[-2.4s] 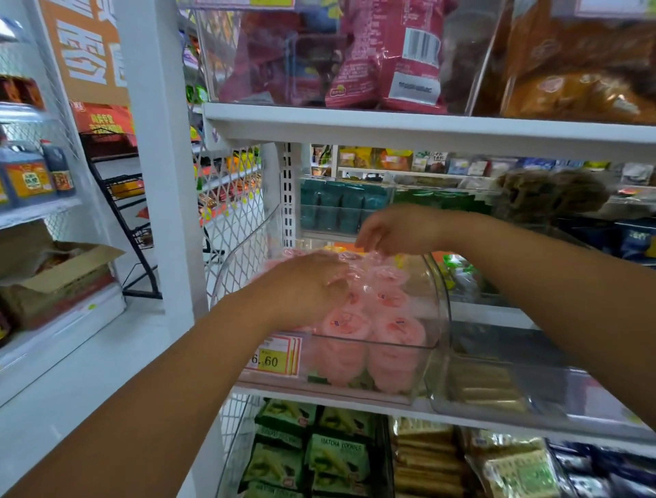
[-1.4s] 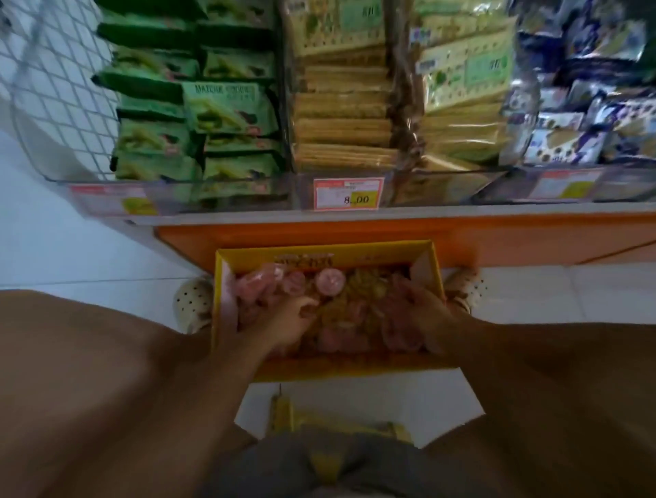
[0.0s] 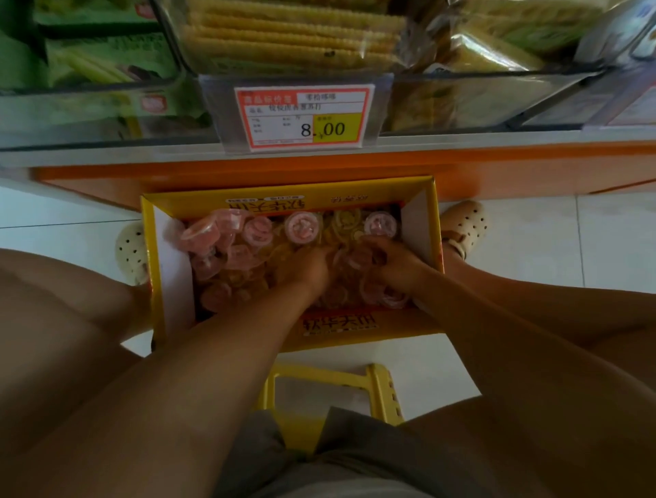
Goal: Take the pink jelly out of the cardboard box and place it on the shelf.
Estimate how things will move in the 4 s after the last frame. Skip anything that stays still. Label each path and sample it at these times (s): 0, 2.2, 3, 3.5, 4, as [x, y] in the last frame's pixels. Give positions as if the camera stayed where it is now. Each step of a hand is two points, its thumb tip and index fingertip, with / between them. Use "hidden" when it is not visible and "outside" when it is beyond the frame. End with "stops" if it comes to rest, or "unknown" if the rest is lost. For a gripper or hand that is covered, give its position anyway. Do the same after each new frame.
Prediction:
pink jelly cup: hidden [287, 282] [289, 288] [287, 288] [233, 234]
pink jelly cup: hidden [264, 314] [265, 317] [262, 320] [198, 299]
pink jelly cups: hidden [388, 286] [370, 276] [350, 280] [304, 244]
left hand: [351, 254]/[344, 262] [294, 286]/[285, 281] [295, 284]/[288, 274] [297, 286]/[286, 275] [242, 229]/[249, 216]
right hand: [363, 261]/[358, 240] [370, 296]/[364, 247] [362, 295]/[356, 254] [335, 277]/[336, 270] [299, 229]/[276, 217]

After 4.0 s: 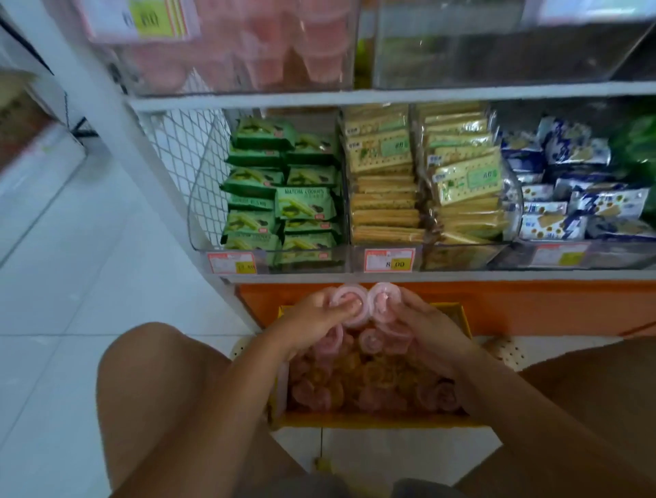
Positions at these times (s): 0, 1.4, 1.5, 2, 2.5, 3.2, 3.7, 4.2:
pink jelly cup: [350, 306] outside outside outside outside outside outside hidden
pink jelly cup: [328, 340] hidden hidden hidden hidden outside outside outside
pink jelly cups: [386, 307] outside outside outside hidden hidden hidden hidden
left hand: [357, 300]/[356, 300] outside outside outside outside outside outside outside
right hand: [386, 296]/[372, 296] outside outside outside outside outside outside outside

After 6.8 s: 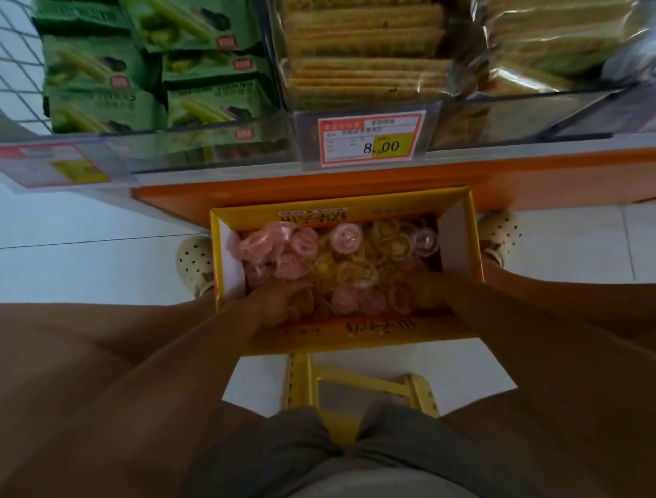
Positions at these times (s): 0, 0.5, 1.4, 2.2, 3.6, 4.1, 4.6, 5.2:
pink jelly cups: [402, 298] [401, 298] [392, 292] [323, 258] [350, 278] [331, 286] [344, 290] [349, 311]
pink jelly cup: hidden hidden hidden [269, 230] [281, 254] [292, 263] [296, 265] [296, 242]
left hand: [313, 312]/[311, 305] [290, 278]/[282, 275] [310, 222]/[261, 221] [294, 249]/[258, 221] [313, 263]/[287, 246] [306, 273]/[297, 254] [321, 268]/[316, 260] [299, 252]/[299, 226]
right hand: [387, 302]/[382, 278] [408, 310]/[387, 284] [389, 296]/[383, 275] [313, 242]/[317, 236] [335, 265]/[336, 252] [318, 284]/[315, 265] [333, 266]/[324, 261] [339, 271]/[331, 246]

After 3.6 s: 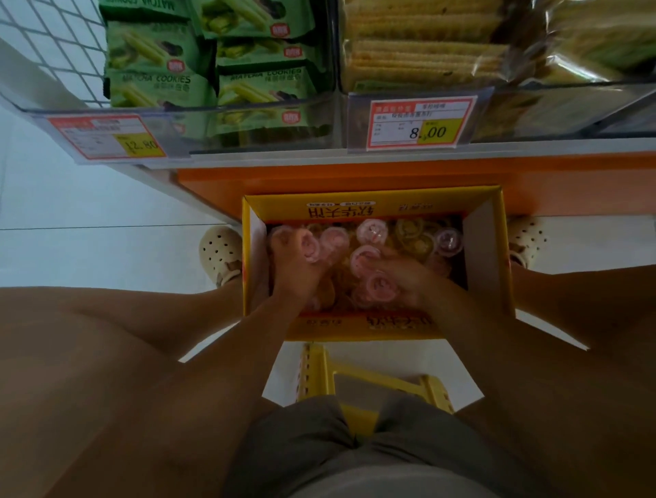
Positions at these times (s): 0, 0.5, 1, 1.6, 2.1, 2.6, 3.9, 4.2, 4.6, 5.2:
pink jelly cups: [373, 273] [354, 280] [370, 282] [385, 295] hidden hidden hidden hidden hidden hidden
pink jelly cup: [306, 245] [316, 255] [324, 255] [334, 226] hidden hidden hidden hidden hidden hidden
left hand: [338, 256]/[313, 238] [330, 266]/[322, 247] [349, 259]/[343, 251] [337, 236]/[337, 211] unknown
right hand: [358, 260]/[359, 248] [341, 278]/[338, 259] [360, 258]/[351, 254] [377, 255]/[368, 232] unknown

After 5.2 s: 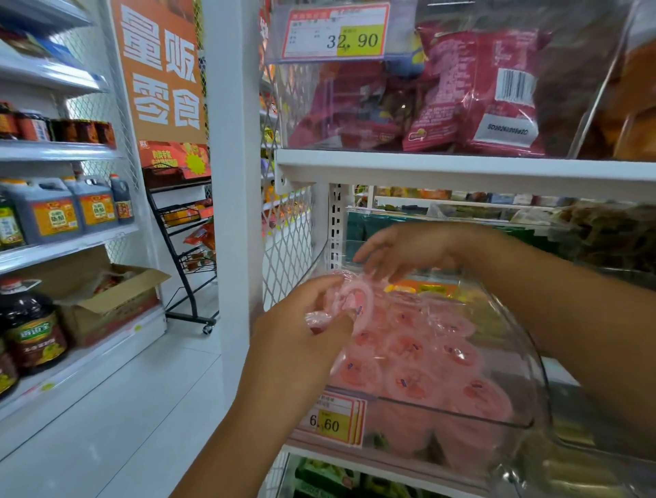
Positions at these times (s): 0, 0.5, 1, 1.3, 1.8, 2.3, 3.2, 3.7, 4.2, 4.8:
pink jelly cup: [352, 303] [411, 273] [409, 291] hidden hidden hidden hidden hidden hidden hidden
pink jelly cup: [319, 321] [341, 300] [346, 318] [355, 317] [433, 273] [436, 285] hidden hidden hidden hidden
left hand: [355, 306]/[355, 273] [346, 299]/[354, 260] [334, 297]/[352, 266] [337, 299]/[346, 266] [408, 314]/[423, 290] [421, 317]/[424, 298] outside outside outside outside
right hand: [379, 273]/[355, 263] [415, 268]/[411, 269] [403, 284]/[397, 279] [375, 299]/[357, 292] [438, 266]/[438, 263] [437, 298]/[420, 278] outside unknown

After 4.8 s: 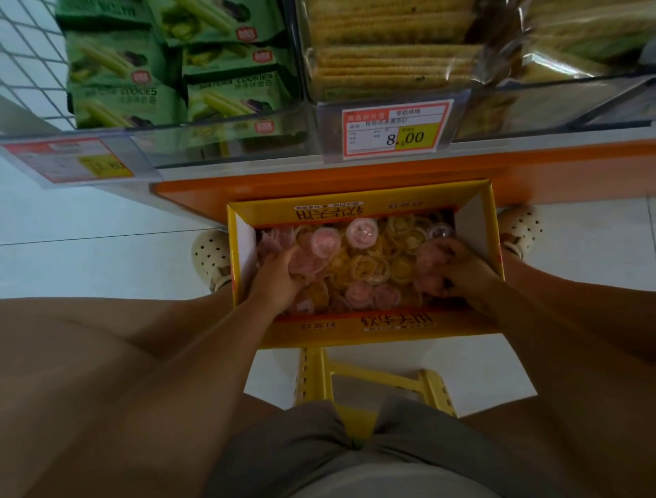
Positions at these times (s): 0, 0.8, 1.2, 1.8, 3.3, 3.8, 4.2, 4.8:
pink jelly cups: [304, 262] [316, 260] [311, 261] [339, 278] hidden hidden hidden hidden
pink jelly cups: [432, 262] [416, 274] [379, 286] [372, 269] hidden hidden hidden hidden
left hand: [314, 278]/[299, 246] [323, 269]/[313, 240] [318, 262]/[311, 240] [354, 253]/[353, 245] unknown
right hand: [427, 263]/[425, 245] [411, 281]/[409, 255] [377, 283]/[375, 262] [358, 270]/[356, 247] unknown

